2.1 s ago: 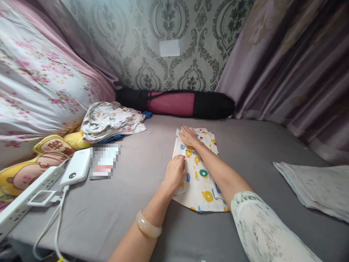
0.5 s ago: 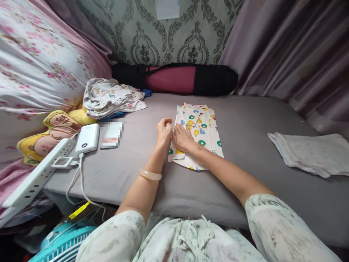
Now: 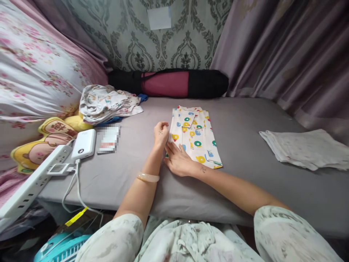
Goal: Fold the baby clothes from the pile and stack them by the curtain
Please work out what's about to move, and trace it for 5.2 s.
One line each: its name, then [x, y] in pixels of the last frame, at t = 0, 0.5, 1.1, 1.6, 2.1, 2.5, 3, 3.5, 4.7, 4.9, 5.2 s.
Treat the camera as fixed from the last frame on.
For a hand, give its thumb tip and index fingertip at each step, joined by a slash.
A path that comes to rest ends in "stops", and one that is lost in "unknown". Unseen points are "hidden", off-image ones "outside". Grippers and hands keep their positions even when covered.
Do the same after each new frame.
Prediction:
white baby shirt with colorful letters: [193, 138] [192, 139] [193, 139] [194, 138] [194, 138] [194, 138] [194, 138] [194, 132] [193, 129] stops
left hand: [165, 127]/[169, 124] [170, 129]/[174, 127] [179, 135]/[182, 133] [180, 137]/[183, 136] [181, 164]/[179, 157] [168, 160]/[176, 160] [168, 154]/[175, 153] [171, 144]/[171, 146] [190, 139]/[190, 130] stops
right hand: [164, 159]/[164, 146] [183, 142]/[177, 137] unknown

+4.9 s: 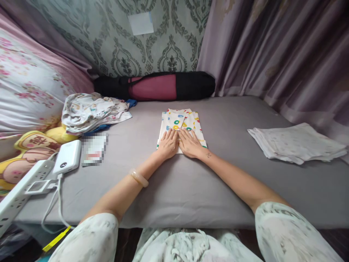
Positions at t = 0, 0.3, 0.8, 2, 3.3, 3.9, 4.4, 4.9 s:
white baby shirt with colorful letters: [181, 131] [181, 132] [182, 132] [182, 131] [181, 129] [182, 131] [183, 140] [182, 130]
left hand: [178, 141]/[177, 132] [178, 142]/[177, 133] [174, 145]/[176, 136] [179, 143]/[179, 134] [166, 145]/[164, 145] [158, 148]/[166, 145] [157, 152]/[159, 151] [162, 121]/[163, 124]
right hand: [180, 142]/[178, 132] [181, 142]/[179, 132] [193, 142]/[188, 132] [184, 139]/[183, 130] [205, 148]/[197, 142] [211, 148]/[199, 144] [211, 153]/[203, 153] [200, 123]/[201, 128]

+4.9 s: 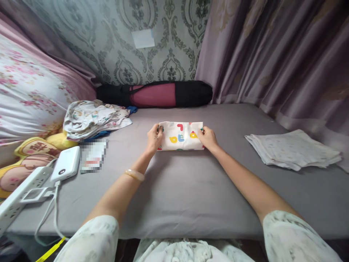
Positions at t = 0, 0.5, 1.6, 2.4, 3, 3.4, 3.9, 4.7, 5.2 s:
left hand: [162, 128]/[163, 130] [163, 130]/[163, 132] [163, 129]/[161, 131] [160, 136]/[158, 133] [160, 134]/[155, 133] [174, 132]/[175, 126] [178, 135]/[177, 128] [177, 133]/[174, 129] [173, 133]/[169, 128]
right hand: [199, 130]/[199, 134] [196, 131]/[197, 133] [197, 131]/[199, 132] [200, 129]/[198, 135] [198, 132]/[198, 135] [182, 131]/[181, 125] [180, 136]/[179, 128] [181, 133]/[184, 128] [190, 132]/[194, 128]

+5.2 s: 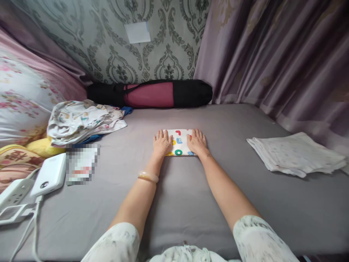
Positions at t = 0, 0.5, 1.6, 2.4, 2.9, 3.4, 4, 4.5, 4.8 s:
left hand: [171, 136]/[166, 131] [176, 138]/[170, 132] [175, 137]/[172, 130] [176, 137]/[174, 131] [173, 136]/[167, 131] [169, 137]/[163, 131] [167, 133]/[163, 129] [164, 132]/[164, 130] [165, 132]/[164, 130]
right hand: [189, 135]/[193, 130] [183, 136]/[186, 130] [179, 138]/[177, 131] [180, 138]/[178, 132] [183, 136]/[186, 130] [189, 135]/[192, 130] [180, 136]/[183, 129] [171, 141]/[174, 132] [168, 143]/[170, 136]

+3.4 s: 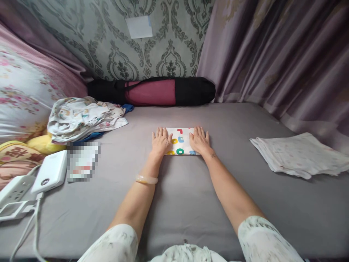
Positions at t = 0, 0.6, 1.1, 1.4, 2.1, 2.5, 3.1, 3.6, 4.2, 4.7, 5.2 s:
left hand: [171, 135]/[165, 129] [169, 132]/[165, 128] [166, 131]/[165, 129] [166, 130]/[166, 128] [177, 137]/[176, 131] [175, 136]/[172, 130] [173, 135]/[168, 130] [171, 136]/[164, 130] [168, 130]/[166, 128] [168, 133]/[167, 129] unknown
right hand: [191, 134]/[195, 129] [182, 135]/[185, 128] [173, 139]/[175, 130] [170, 142]/[171, 134] [181, 138]/[179, 130] [183, 137]/[183, 130] unknown

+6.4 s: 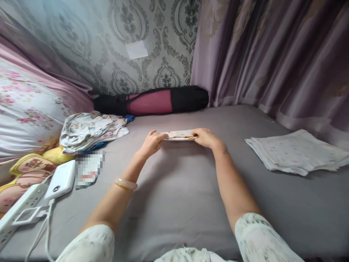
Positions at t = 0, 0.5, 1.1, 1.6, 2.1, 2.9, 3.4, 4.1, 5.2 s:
white baby shirt with colorful letters: [179, 135] [178, 143] stops
left hand: [162, 139]/[169, 136] [160, 155]/[171, 151] [178, 138]/[175, 131] [177, 138]/[176, 132] [176, 137]/[171, 133] [169, 137]/[164, 134] [172, 138]/[166, 134] [175, 139]/[169, 134] [163, 129]/[165, 129]
right hand: [197, 138]/[191, 138] [198, 150]/[191, 150] [180, 138]/[178, 131] [180, 140]/[178, 133] [181, 137]/[183, 132] [188, 135]/[193, 131] [184, 137]/[188, 132] [181, 139]/[184, 133] [172, 138]/[174, 132]

